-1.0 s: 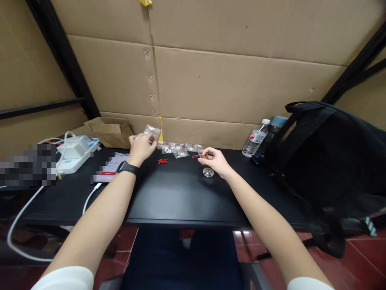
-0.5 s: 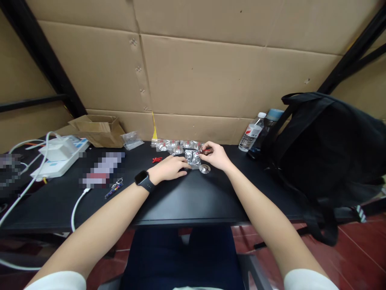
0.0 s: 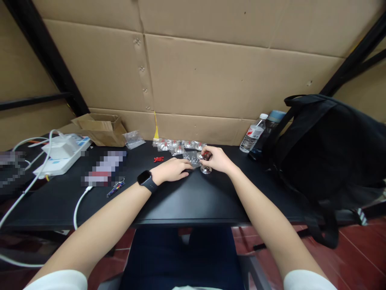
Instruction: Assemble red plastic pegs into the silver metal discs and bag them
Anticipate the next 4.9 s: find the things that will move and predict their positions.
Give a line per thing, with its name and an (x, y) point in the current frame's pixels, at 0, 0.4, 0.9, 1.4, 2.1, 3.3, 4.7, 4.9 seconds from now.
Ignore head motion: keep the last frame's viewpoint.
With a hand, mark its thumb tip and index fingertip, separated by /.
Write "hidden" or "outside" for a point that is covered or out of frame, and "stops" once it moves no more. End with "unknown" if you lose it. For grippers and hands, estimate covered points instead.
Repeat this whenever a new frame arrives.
silver disc with red peg: (206, 155) (205, 162) (199, 169) (196, 170) (190, 166) (190, 163) stops
left hand: (189, 173)/(196, 170) (188, 176)/(197, 171) (180, 180)/(191, 177) (177, 182)/(190, 179) (178, 186)/(190, 180) (184, 163)/(186, 155) (180, 163)/(185, 158) (180, 162)/(185, 161)
right hand: (202, 162)/(202, 157) (203, 169)/(201, 165) (196, 177)/(196, 172) (193, 179)/(194, 175) (190, 170)/(191, 160) (196, 164)/(196, 165) (194, 165)/(185, 159) (192, 164)/(185, 159)

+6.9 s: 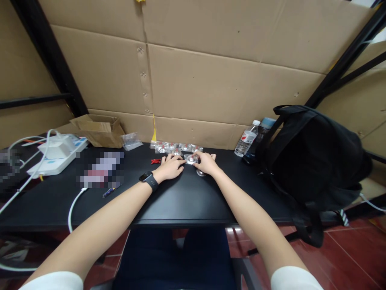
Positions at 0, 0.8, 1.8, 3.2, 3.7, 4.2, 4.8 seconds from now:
silver metal disc: hidden (202, 157) (206, 165) (197, 159) (193, 159) stops
red plastic peg: hidden hidden (185, 170) (188, 159) stops
right hand: (194, 164)/(193, 158) (198, 162)/(196, 157) (205, 175)/(197, 167) (194, 166)/(192, 154) (189, 166)/(190, 154) stops

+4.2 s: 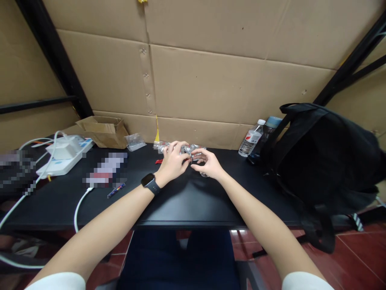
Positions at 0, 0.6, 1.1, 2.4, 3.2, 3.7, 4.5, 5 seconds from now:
silver metal disc: (195, 160) (196, 159) (196, 159) (191, 166) (189, 172) stops
silver metal disc: hidden hidden hidden hidden (205, 168) (205, 168) (199, 160) (194, 159)
red plastic peg: (191, 160) (191, 159) (191, 158) (191, 165) (191, 171) stops
red plastic peg: hidden hidden hidden hidden (161, 162) (165, 157) (184, 158) (187, 158)
left hand: (189, 160)/(190, 160) (188, 159)/(190, 160) (189, 159)/(190, 160) (192, 170)/(192, 166) (159, 163)/(161, 161) (166, 159)/(166, 161) (186, 160)/(184, 161) (187, 159)/(184, 159)
right hand: (192, 167)/(192, 155) (191, 166)/(192, 155) (191, 166)/(192, 154) (193, 165)/(194, 167) (205, 177)/(199, 170) (207, 176)/(198, 166) (197, 167)/(194, 158) (191, 165)/(191, 155)

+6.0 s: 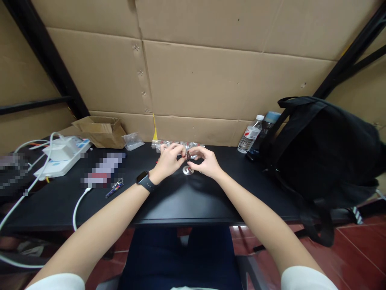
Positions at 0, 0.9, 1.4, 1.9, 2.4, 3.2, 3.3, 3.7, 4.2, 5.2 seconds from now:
silver metal disc: (188, 170) (188, 170) (188, 170) (188, 170) (188, 170) (188, 170) (188, 170) (188, 170) (188, 170) (180, 170)
silver metal disc: (192, 156) (192, 156) (192, 156) (191, 157) (191, 157) (189, 156) (189, 156) (201, 156) (206, 162) (191, 167)
red plastic peg: (189, 169) (189, 169) (189, 169) (189, 169) (189, 169) (189, 169) (189, 169) (189, 169) (189, 169) (179, 168)
red plastic peg: (186, 157) (186, 156) (186, 157) (188, 159) (188, 158) (190, 156) (190, 156) (201, 156) (208, 162) hidden
left hand: (184, 156)/(183, 157) (182, 156)/(183, 157) (183, 155)/(183, 158) (184, 158)/(184, 159) (183, 157)/(185, 159) (191, 165)/(189, 145) (191, 163)/(190, 146) (180, 156)/(181, 151) (164, 155)/(169, 154) (179, 167)/(179, 169)
right hand: (189, 163)/(190, 153) (188, 161)/(190, 156) (187, 159)/(188, 160) (190, 160)/(188, 159) (188, 161)/(188, 157) (192, 157)/(192, 159) (192, 157)/(193, 159) (203, 154)/(203, 156) (209, 157)/(209, 159) (194, 161)/(195, 163)

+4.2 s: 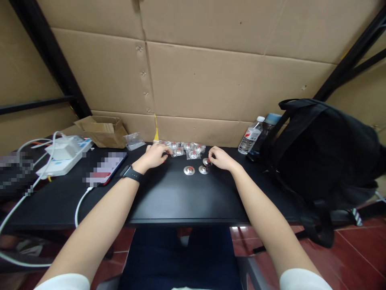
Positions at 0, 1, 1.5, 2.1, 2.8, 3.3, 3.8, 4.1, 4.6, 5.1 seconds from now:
silver metal disc: (189, 170) (181, 170) (179, 169) (178, 168) (188, 155) (190, 154) (202, 151) (200, 152) (198, 153) (196, 152)
silver metal disc: (207, 162) (192, 167) (190, 169) (191, 170) (191, 155) (192, 154) (203, 152) (202, 153) (199, 154) (198, 153)
red plastic peg: (190, 169) (180, 168) hidden hidden hidden hidden hidden hidden hidden hidden
left hand: (165, 155)/(170, 154) (180, 167)/(180, 169) (180, 164)/(180, 169) (178, 160)/(178, 162) (188, 153)/(189, 154) (188, 155)/(188, 156) (147, 152)/(147, 151) (146, 153)/(145, 150) (144, 151)/(143, 150) (143, 148)/(144, 145)
right hand: (210, 158)/(210, 160) (195, 161)/(195, 163) (193, 168)/(189, 171) (193, 166)/(193, 170) (193, 152)/(195, 155) (192, 154)/(191, 149) (202, 147)/(200, 144) (199, 149)/(199, 145) stops

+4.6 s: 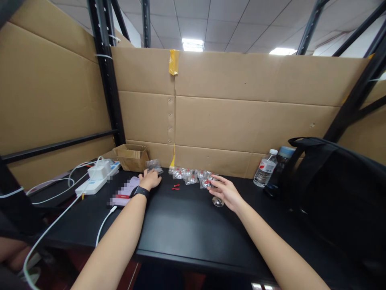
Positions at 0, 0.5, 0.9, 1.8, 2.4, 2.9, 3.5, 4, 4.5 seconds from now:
silver metal disc: (212, 184) (211, 183) (214, 182) (216, 191) (214, 197) (205, 196) (202, 192) (202, 191) (201, 188)
silver metal disc: (213, 184) (212, 184) (215, 183) (217, 192) (214, 198) (206, 197) (203, 193) (203, 192) (201, 189)
small clear plastic bag: (154, 166) (153, 166) (198, 183) (203, 193) (202, 197) (201, 197) (201, 192) (202, 193) (201, 188)
left hand: (161, 177)/(160, 176) (161, 174)/(161, 171) (195, 190)/(197, 188) (199, 213)/(207, 206) (197, 215)/(208, 207) (196, 215)/(207, 208) (190, 211)/(201, 205) (198, 194)/(200, 184) (193, 191)/(193, 181)
right hand: (211, 181)/(212, 176) (211, 182)/(210, 177) (213, 181)/(213, 175) (212, 199)/(209, 192) (209, 206)/(211, 200) (207, 199)/(208, 195) (200, 196)/(204, 192) (206, 196)/(206, 196) (207, 191)/(209, 192)

